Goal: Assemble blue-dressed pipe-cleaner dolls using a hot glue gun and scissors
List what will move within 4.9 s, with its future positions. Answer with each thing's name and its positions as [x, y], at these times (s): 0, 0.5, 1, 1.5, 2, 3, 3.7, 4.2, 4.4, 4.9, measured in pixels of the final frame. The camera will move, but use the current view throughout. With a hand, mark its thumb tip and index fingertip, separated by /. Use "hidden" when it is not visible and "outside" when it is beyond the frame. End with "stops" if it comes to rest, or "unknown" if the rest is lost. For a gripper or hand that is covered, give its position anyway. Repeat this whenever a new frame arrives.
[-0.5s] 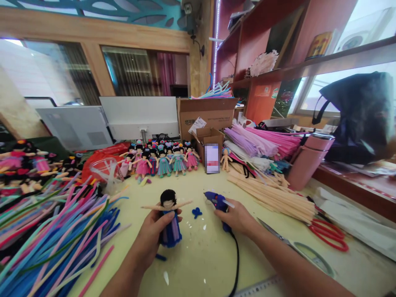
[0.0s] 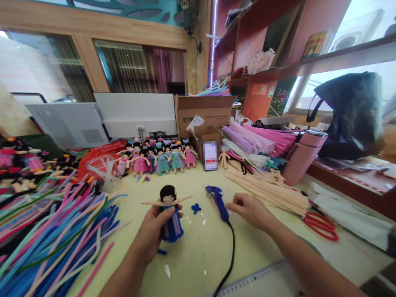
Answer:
blue-dressed pipe-cleaner doll: [170, 215] [169, 215] [178, 217] [160, 209] [163, 213] [189, 232] stops
blue pipe-cleaner bow: [196, 208] hidden hidden hidden [193, 214] [201, 198] [199, 201] [199, 201] [199, 200] [200, 197]
left hand: [176, 206]/[174, 203] [176, 208]/[174, 202] [184, 212]/[180, 205] [165, 200]/[162, 198] [170, 204]/[167, 200] [198, 223]/[196, 217] [196, 223]/[197, 216] [198, 223]/[197, 218] [199, 222]/[196, 217] [198, 221]/[195, 213]
right hand: [224, 205]/[232, 211] [182, 222]/[186, 215] [189, 215]/[193, 191] [204, 212]/[196, 210] [198, 213]/[194, 211] [202, 197]/[202, 195] [201, 198]/[198, 200] [201, 199]/[198, 202] [201, 198]/[197, 199] [202, 196]/[196, 191]

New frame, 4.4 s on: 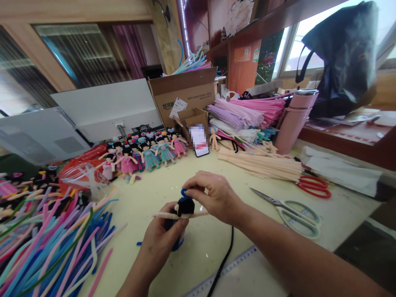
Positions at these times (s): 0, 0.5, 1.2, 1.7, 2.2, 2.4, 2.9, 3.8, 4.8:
blue-dressed pipe-cleaner doll: [181, 224] [181, 226] [182, 228] [182, 228] [183, 228] [183, 229] [184, 229] [184, 236] [175, 231]
blue pipe-cleaner bow: [184, 194] [185, 190] [184, 192] [184, 195] [184, 197] [184, 197] [185, 197] [186, 196] [175, 190]
left hand: [189, 216]/[187, 210] [188, 214]/[186, 205] [189, 217]/[188, 207] [191, 218]/[189, 213] [193, 219]/[190, 213] [192, 219]/[190, 212] [190, 219]/[189, 208] [191, 219]/[180, 201] [181, 212]/[170, 198]
right hand: [187, 191]/[183, 194] [188, 189]/[180, 185] [188, 188]/[183, 188] [189, 190]/[181, 193] [188, 191]/[181, 197] [188, 191]/[182, 196] [188, 191]/[182, 198] [189, 194]/[182, 197] [181, 195]/[183, 193]

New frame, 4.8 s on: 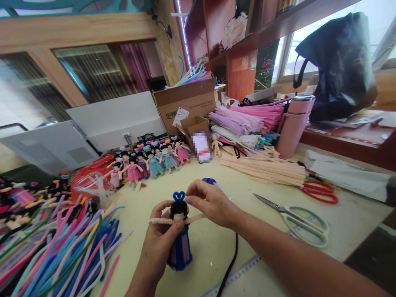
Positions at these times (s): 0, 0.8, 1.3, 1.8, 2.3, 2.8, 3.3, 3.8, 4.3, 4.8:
left hand: [184, 218]/[174, 204] [181, 215]/[169, 205] stops
right hand: [185, 201]/[186, 199] [179, 215]/[178, 207] [179, 215]/[176, 206] [180, 214]/[175, 205] stops

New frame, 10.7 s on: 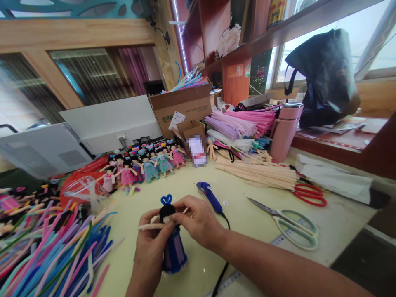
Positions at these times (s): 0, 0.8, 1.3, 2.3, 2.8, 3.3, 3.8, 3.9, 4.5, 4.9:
blue-dressed pipe-cleaner doll: [172, 239] [172, 239] [172, 239] [162, 238] [164, 235] [167, 233] [157, 239] [159, 240] [169, 238] [168, 238]
blue pipe-cleaner bow: [166, 200] [166, 200] [167, 201] [154, 199] [159, 199] [164, 200] [153, 197] [155, 199] [163, 202] [164, 202]
left hand: [174, 218]/[161, 212] [175, 219]/[162, 212] [176, 218]/[162, 212] [163, 214]/[152, 209] unknown
right hand: [172, 217]/[169, 211] [173, 217]/[169, 211] [172, 216]/[169, 212] [204, 146]/[204, 144] [198, 143]/[204, 140] [202, 125]/[203, 128] [165, 213]/[161, 202] [165, 218]/[162, 205] [172, 219]/[169, 210] [172, 219]/[170, 208]

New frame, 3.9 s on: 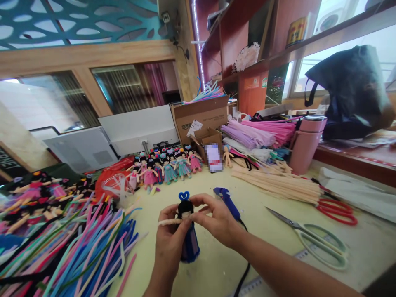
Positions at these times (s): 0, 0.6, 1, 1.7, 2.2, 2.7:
blue-dressed pipe-cleaner doll: [188, 233] [195, 233] stops
blue pipe-cleaner bow: [184, 196] [189, 201] stops
left hand: [190, 215]/[179, 207] [198, 218]/[185, 211] [197, 218]/[184, 210] [197, 217]/[184, 212] [197, 216]/[187, 212] [198, 216]/[188, 211]
right hand: [193, 214]/[189, 202] [197, 216]/[195, 209] [197, 217]/[195, 207] [196, 216]/[195, 211] stops

